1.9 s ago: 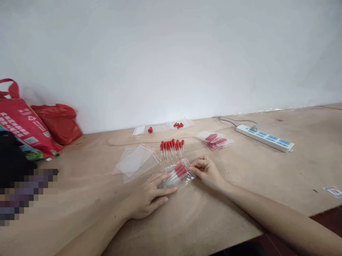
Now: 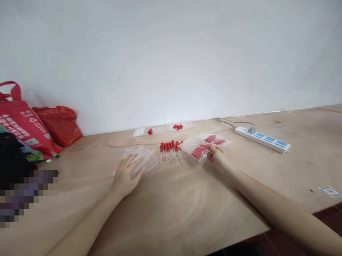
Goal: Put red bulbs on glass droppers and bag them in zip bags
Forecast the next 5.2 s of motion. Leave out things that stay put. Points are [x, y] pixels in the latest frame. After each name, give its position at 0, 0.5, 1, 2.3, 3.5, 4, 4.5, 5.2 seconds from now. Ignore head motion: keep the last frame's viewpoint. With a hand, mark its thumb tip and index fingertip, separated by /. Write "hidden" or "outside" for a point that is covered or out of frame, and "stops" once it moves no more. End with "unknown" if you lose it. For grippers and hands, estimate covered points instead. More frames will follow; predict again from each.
clear zip bag: [138, 159] [138, 159] [139, 160] [176, 179] [178, 175] [179, 178] stops
red-bulb glass dropper: [182, 148] [182, 148] [182, 148] [193, 147] [181, 174] [178, 179] stops
red-bulb glass dropper: hidden hidden hidden [181, 151] [181, 151] [181, 151] [186, 153] [195, 158]
left hand: [143, 167]/[144, 159] [137, 166]/[137, 162] [133, 165]/[137, 163] [163, 194]/[174, 186] [164, 193]/[176, 185] [165, 194]/[176, 185] [164, 195]/[174, 190] [164, 194]/[175, 190]

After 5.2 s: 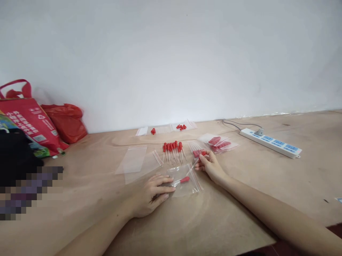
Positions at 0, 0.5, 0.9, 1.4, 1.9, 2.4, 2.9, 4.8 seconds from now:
red-bulb glass dropper: [198, 159] [185, 175] [180, 175] [179, 177] stops
red-bulb glass dropper: [181, 149] [181, 149] [181, 149] [181, 149] [185, 145] [204, 156] [188, 167] [179, 175]
right hand: [198, 155]/[202, 153] [189, 176]/[189, 175] [187, 174]/[186, 174] [185, 151]/[185, 149] [182, 149]/[181, 145] [202, 151]/[206, 147] [191, 166]/[194, 164] unknown

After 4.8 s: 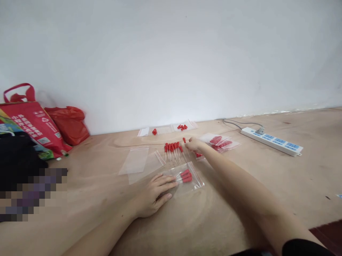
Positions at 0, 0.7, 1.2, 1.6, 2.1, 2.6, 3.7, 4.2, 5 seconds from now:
red-bulb glass dropper: hidden [203, 156] [190, 168] [184, 173] [180, 173] [180, 173] hidden hidden hidden
red-bulb glass dropper: [182, 152] [182, 152] [182, 152] [182, 152] [182, 152] hidden [189, 167] [182, 171] hidden

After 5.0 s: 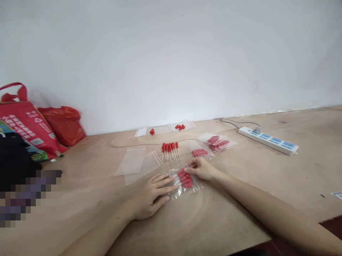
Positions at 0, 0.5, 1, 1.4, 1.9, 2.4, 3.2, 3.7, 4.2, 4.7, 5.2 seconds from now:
clear zip bag: [182, 181] [195, 149] [198, 147] stops
clear zip bag: [132, 161] [132, 161] [132, 159] [142, 155] [173, 185] [175, 181] [177, 179] [177, 181] [178, 180] [179, 183] [178, 183]
red-bulb glass dropper: [177, 149] [177, 149] [177, 149] [177, 149] [178, 147] [201, 157] [188, 170] [185, 175] [181, 175] [179, 180] [179, 180]
left hand: [167, 198]/[179, 188] [159, 179]/[164, 167] [139, 167]/[135, 164] [136, 163]/[140, 160] [161, 204]/[169, 190] [163, 204]/[171, 190] [163, 200]/[172, 181] [163, 200]/[172, 181] [162, 201]/[172, 190] [162, 199]/[173, 192] [162, 203]/[172, 193]
right hand: [182, 171]/[187, 170] [204, 143]/[207, 147] [206, 149]/[211, 145] [183, 152]/[180, 149] [178, 148]/[177, 145] [200, 157]/[204, 146] [192, 170]/[196, 166] [190, 179]/[194, 173] [185, 175]/[191, 175] [192, 165]/[190, 166] [173, 152]/[173, 150]

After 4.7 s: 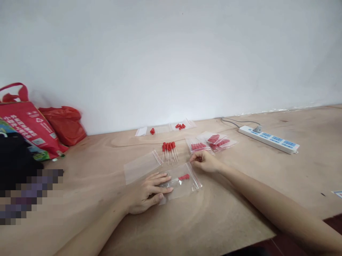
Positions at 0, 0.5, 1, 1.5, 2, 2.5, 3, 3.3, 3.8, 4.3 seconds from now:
red-bulb glass dropper: [174, 149] [176, 146] [187, 150] [201, 156] [187, 167] [181, 173] [179, 176] [179, 176] [179, 176] hidden
red-bulb glass dropper: hidden hidden [174, 149] [174, 149] [174, 149] [174, 149] [174, 149] [184, 148] [203, 148] [189, 162]
right hand: [192, 164]/[191, 165] [173, 151]/[173, 150] unknown

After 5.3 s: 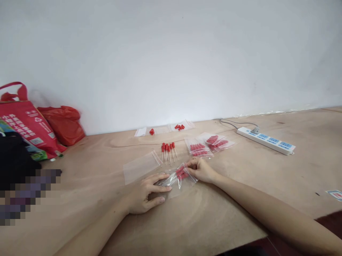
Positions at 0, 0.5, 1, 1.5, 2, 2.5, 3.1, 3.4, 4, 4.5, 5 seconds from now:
red-bulb glass dropper: [174, 149] [174, 149] [174, 147] [202, 152] [188, 164] [183, 168] [178, 172] stops
red-bulb glass dropper: [172, 150] [172, 150] [172, 150] [172, 150] [172, 150] [172, 150] [172, 150] [172, 150] [172, 150] [179, 144] [204, 160]
right hand: [184, 170]/[184, 172] [186, 155]/[184, 155] [174, 149]/[174, 144] [201, 150]/[206, 144] [191, 158]/[196, 157] [185, 165]/[186, 166] [185, 174]/[184, 172] [187, 179]/[183, 172] [179, 152]/[178, 151] [176, 145]/[176, 137] [201, 159]/[204, 149]

